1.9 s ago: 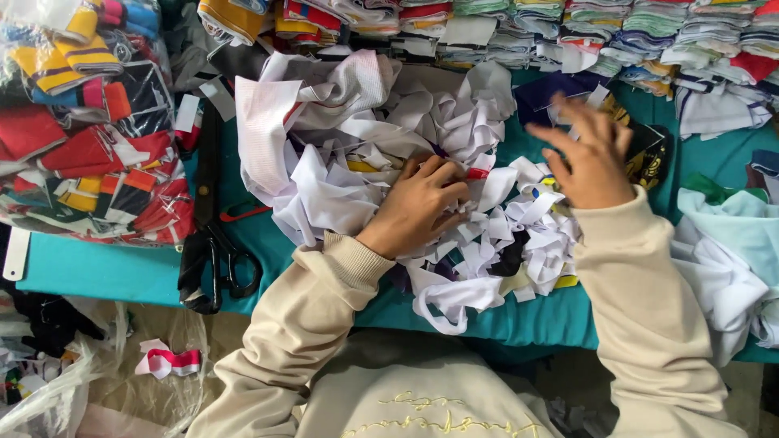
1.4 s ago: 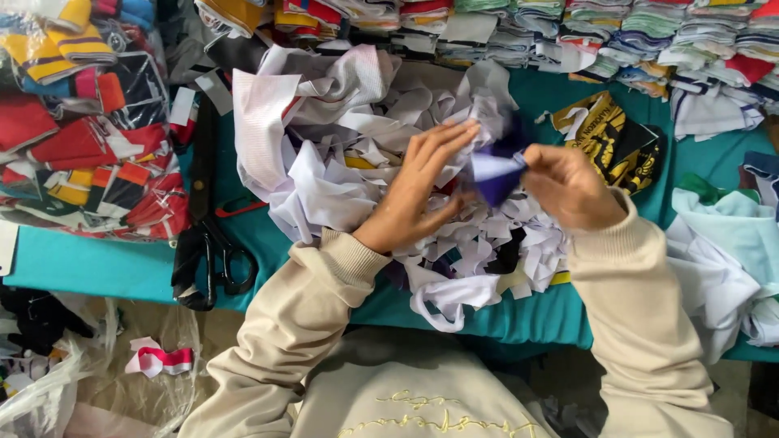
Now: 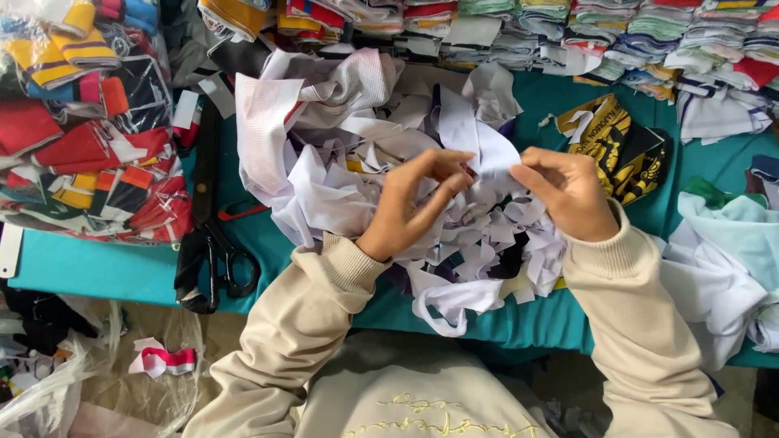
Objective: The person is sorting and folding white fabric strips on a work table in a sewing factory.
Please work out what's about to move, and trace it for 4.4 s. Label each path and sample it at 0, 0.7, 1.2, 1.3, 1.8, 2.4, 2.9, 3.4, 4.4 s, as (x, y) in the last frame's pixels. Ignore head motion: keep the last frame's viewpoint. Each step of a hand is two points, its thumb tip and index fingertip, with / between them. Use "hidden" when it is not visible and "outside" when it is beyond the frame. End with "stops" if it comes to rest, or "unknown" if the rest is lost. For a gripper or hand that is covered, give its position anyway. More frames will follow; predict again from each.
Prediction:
purple and white fabric strip: (481, 152) (471, 164) (459, 176) (459, 178) (454, 178) (471, 167) (464, 166) (456, 166) (458, 176)
left hand: (460, 179)/(472, 164) (459, 188)/(475, 202) (456, 163)/(468, 180) (453, 166)/(465, 182) (460, 164)/(485, 161) (456, 175)/(475, 159) (459, 173)/(470, 145) (452, 161)/(465, 129) (453, 167)/(473, 134)
right hand: (510, 166)/(508, 181) (481, 192)/(489, 181) (483, 211)/(474, 187) (477, 205)/(464, 192) (457, 231)/(445, 231) (483, 182)/(482, 183) (477, 186)/(489, 166) (489, 175)/(495, 160) (471, 220)/(460, 214)

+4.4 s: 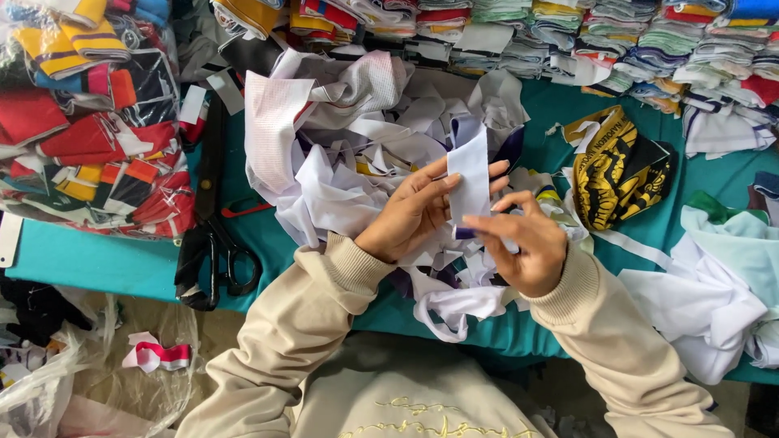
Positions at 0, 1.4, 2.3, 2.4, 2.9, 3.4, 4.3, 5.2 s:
left hand: (465, 173)/(485, 141) (454, 166)/(467, 133) (462, 174)/(483, 161) (473, 180)/(492, 165) (467, 175)/(485, 152) (466, 176)/(490, 164) (479, 201)/(492, 186) (463, 170)/(484, 150)
right hand: (481, 227)/(469, 220) (497, 189)/(501, 182) (488, 196)/(485, 178) (488, 195)/(490, 171) (486, 193)/(500, 181) (473, 212)/(458, 216) (497, 190)/(496, 171) (503, 182)/(492, 176)

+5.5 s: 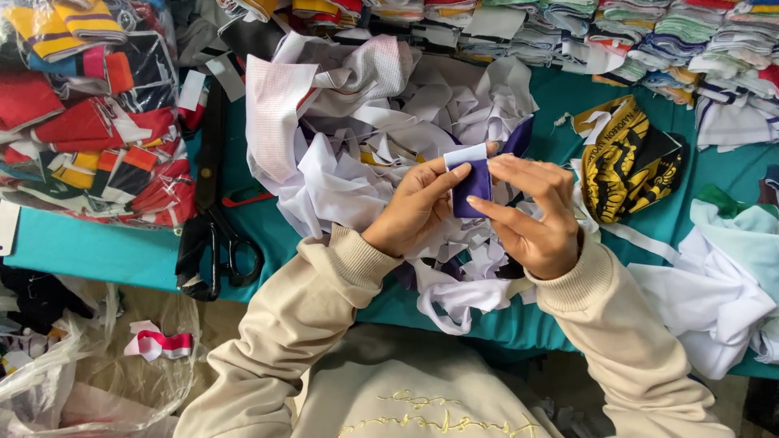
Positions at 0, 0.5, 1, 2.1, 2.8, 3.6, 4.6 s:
purple and white fabric strip: (470, 180) (484, 181) (484, 176) (468, 177) (485, 182) (488, 175) (476, 184)
left hand: (469, 166)/(490, 152) (469, 166)/(489, 150) (474, 177)/(488, 156) (462, 159)/(477, 149) (466, 166)/(489, 156) (484, 181)/(495, 156) (477, 161)/(495, 147)
right hand: (491, 197)/(469, 205) (506, 201)/(497, 197) (495, 186)/(505, 166) (482, 195)/(473, 197) (503, 191)/(497, 184) (505, 178)/(518, 164) (488, 211)/(474, 209)

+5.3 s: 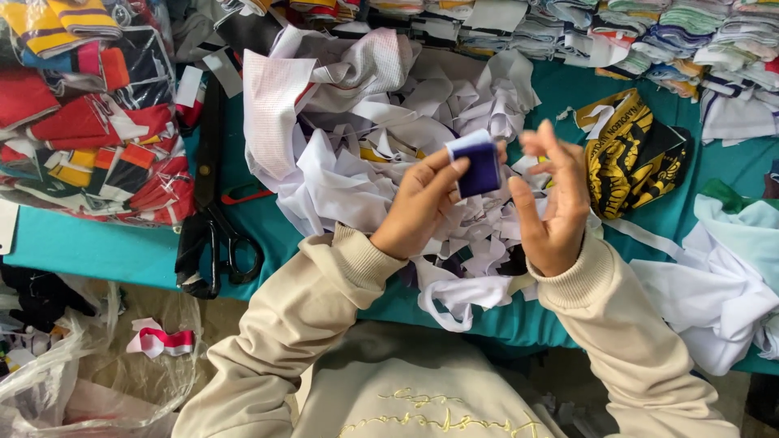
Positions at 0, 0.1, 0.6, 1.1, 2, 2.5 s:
purple and white fabric strip: (475, 165) (468, 160) (472, 168) (486, 175) (506, 195) (497, 197)
left hand: (465, 161)/(479, 143) (464, 150)/(480, 131) (463, 164)/(480, 151) (469, 166)/(490, 156) (493, 203)/(499, 208) (488, 199)/(489, 201)
right hand: (513, 176)/(540, 127) (507, 181)/(528, 127) (492, 189)/(467, 185) (495, 195)/(485, 191) (511, 198)/(522, 147) (506, 198)/(501, 182)

